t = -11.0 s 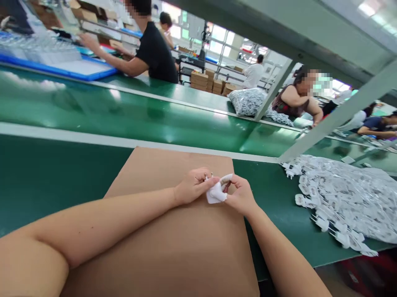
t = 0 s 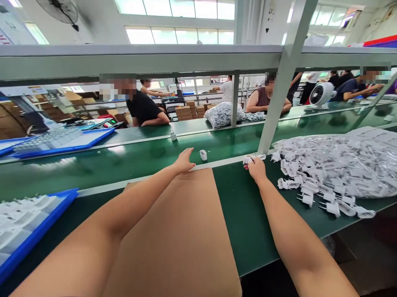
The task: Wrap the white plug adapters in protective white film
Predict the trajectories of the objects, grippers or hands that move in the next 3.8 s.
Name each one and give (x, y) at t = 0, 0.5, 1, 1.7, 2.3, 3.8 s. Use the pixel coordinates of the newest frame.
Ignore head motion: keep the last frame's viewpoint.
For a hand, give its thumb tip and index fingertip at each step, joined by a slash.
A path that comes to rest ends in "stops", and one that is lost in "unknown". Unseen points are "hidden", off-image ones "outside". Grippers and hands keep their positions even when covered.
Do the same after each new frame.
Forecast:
white adapter body: (203, 154) (192, 155) (188, 196) (182, 195) (182, 197) (167, 196)
white plug cap with prongs: (247, 161) (232, 168) (207, 181) (197, 193) (198, 194) (188, 198)
left hand: (197, 165)/(195, 150) (200, 161)/(197, 157) (205, 205)/(202, 194) (201, 201)/(199, 200) (201, 202)/(200, 200) (184, 213)/(179, 186)
right hand: (248, 161)/(245, 157) (230, 170)/(230, 166) (205, 185)/(206, 178) (204, 193)/(194, 192) (207, 194)/(200, 196) (192, 199)/(182, 188)

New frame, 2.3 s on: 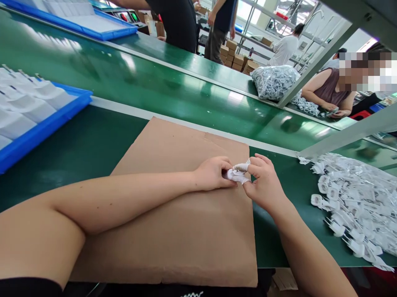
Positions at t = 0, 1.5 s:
white adapter body: (229, 175) (242, 185)
white plug cap with prongs: (238, 175) (255, 190)
left hand: (238, 185)/(234, 180) (237, 200)/(253, 171)
right hand: (247, 180)/(241, 179) (249, 188)/(255, 177)

